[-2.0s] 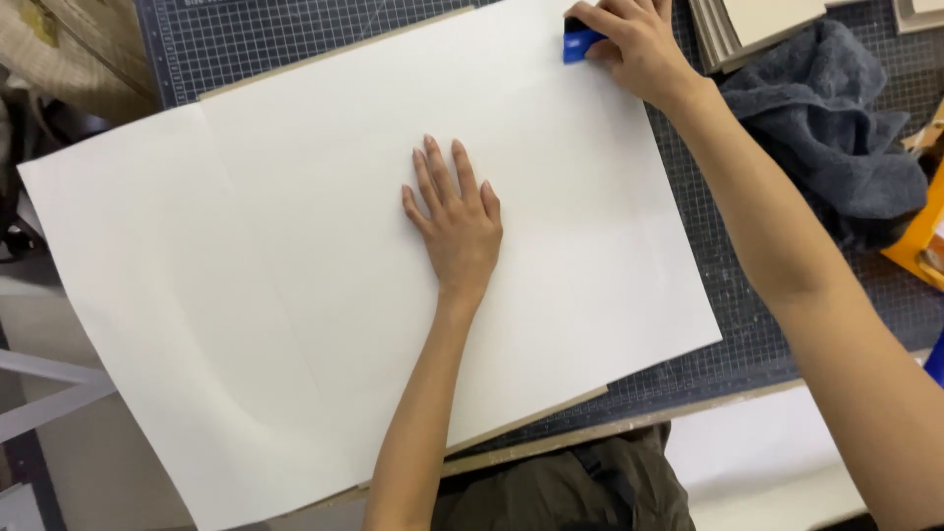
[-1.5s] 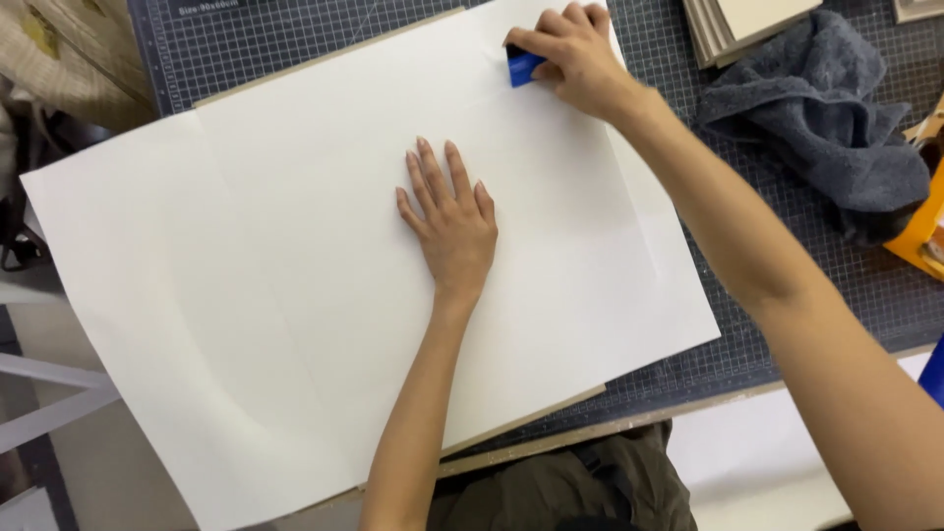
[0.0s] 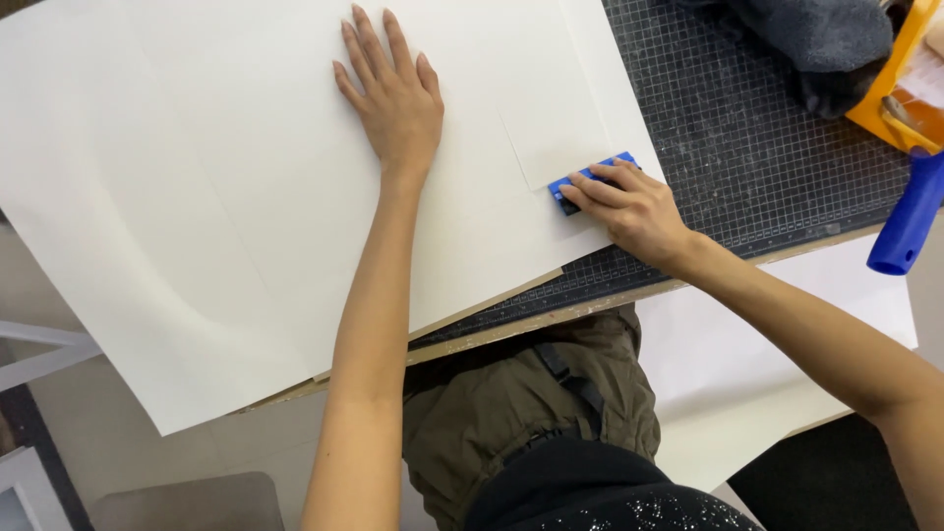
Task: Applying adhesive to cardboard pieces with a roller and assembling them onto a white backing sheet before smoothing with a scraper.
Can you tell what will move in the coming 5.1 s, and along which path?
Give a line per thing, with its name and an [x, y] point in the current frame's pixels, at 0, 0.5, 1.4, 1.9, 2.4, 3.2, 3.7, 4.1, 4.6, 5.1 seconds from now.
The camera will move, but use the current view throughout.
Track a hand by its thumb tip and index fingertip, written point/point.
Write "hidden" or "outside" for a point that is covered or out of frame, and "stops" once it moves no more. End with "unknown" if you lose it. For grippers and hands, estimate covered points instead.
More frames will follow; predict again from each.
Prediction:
blue scraper with black felt edge: [590, 181] [594, 236] [489, 61] [514, 117] [530, 161] [550, 200] [495, 88] [506, 60] [519, 25] outside
left hand: [417, 56]/[384, 11] [420, 54]/[388, 10] [415, 53]/[376, 8] [417, 58]/[377, 11] [420, 55]/[383, 15] [421, 49]/[389, 20] [422, 54]/[381, 5] [423, 52]/[384, 4] [420, 57]/[379, 11] [500, 55]/[452, 2]
right hand: [602, 188]/[565, 187] [613, 247]/[564, 243] [493, 67]/[489, 44] [519, 114]/[514, 103] [532, 156]/[526, 148] [550, 205]/[560, 184] [514, 81]/[498, 73] unknown

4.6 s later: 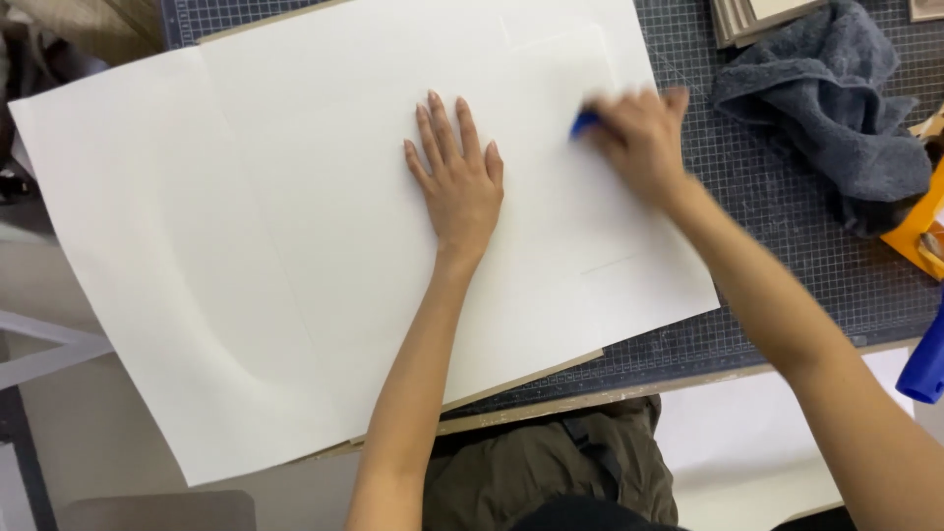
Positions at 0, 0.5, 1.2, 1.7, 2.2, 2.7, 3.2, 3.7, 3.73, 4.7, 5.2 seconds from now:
blue scraper with black felt edge: [586, 122] [500, 29] [270, 60] [235, 77] [206, 100] [202, 202] [381, 146] [477, 243] [470, 246] [226, 156] [198, 125]
left hand: [491, 142]/[460, 99] [560, 142]/[522, 90] [413, 408]/[436, 381] [420, 405]/[433, 379] [424, 402]/[435, 376] [426, 411]/[427, 381] [385, 283]/[337, 244] [420, 250]/[370, 211] [419, 252]/[378, 214] [244, 174]/[205, 136] [214, 146]/[167, 112]
right hand: [588, 124]/[585, 113] [497, 41]/outside [293, 82]/[251, 34] [269, 101]/[224, 66] [245, 130]/[193, 99] [237, 211]/[188, 204] [378, 150]/[370, 91] [477, 246]/[473, 200] [470, 249]/[466, 204] [390, 232]/[384, 194] [386, 234]/[383, 192]

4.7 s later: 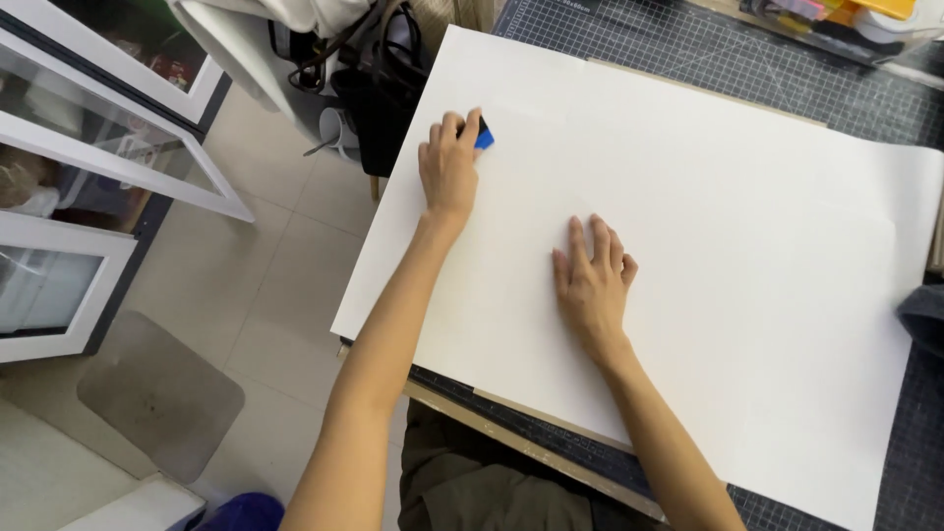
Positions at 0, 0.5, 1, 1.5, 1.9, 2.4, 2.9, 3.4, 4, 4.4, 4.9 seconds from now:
blue scraper with black felt edge: [478, 134] [470, 105] [410, 275] [458, 226] [500, 88] [550, 108] [548, 125] [426, 299] [394, 299] [431, 314] [455, 321]
left hand: [478, 153]/[477, 114] [469, 124]/[459, 87] [416, 290]/[399, 254] [454, 239]/[467, 202] [491, 100]/[510, 63] [534, 109]/[576, 93] [526, 119]/[569, 106] [442, 309]/[458, 304] [414, 310]/[428, 305] [448, 318]/[462, 315] [474, 328]/[488, 324]

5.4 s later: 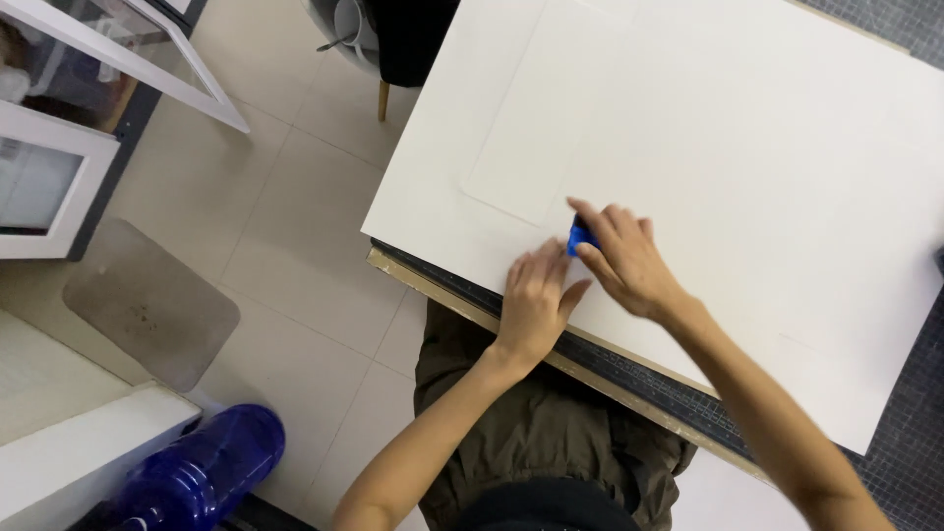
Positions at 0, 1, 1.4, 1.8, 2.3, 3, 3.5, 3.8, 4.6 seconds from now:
blue scraper with black felt edge: [581, 236] [438, 194] [520, 226] [474, 203] [587, 11] [444, 210] [607, 102] [569, 49] [656, 44]
large white backing sheet with cardboard attached: [681, 180] [681, 180] [681, 180] [681, 180] [671, 198] [664, 200] stops
left hand: [591, 282]/[575, 253] [572, 308]/[566, 284] [567, 306]/[566, 282] [569, 310]/[567, 293] [570, 299]/[573, 291] [571, 308]/[567, 308] [569, 307]/[576, 295] stops
right hand: [582, 248]/[565, 207] [436, 199]/[440, 185] [517, 231]/[520, 225] [461, 210]/[457, 184] [577, 42]/[584, 8] [477, 197]/[448, 170] [615, 127]/[620, 89] [570, 65]/[605, 29] [654, 62]/[675, 25]

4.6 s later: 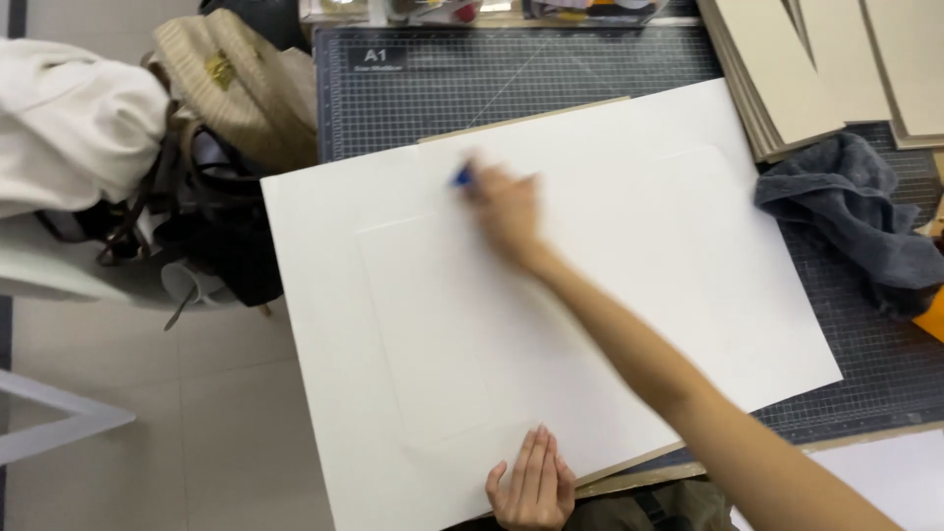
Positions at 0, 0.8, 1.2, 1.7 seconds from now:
blue scraper with black felt edge: [466, 176] [635, 98] [580, 174] [448, 340]
left hand: [556, 456]/[555, 436] [568, 448]/[566, 433] [567, 448]/[570, 436] [552, 493]/[514, 472]
right hand: [475, 188]/[471, 156] [619, 102]/[641, 82] [589, 189]/[595, 161] [482, 333]/[465, 309]

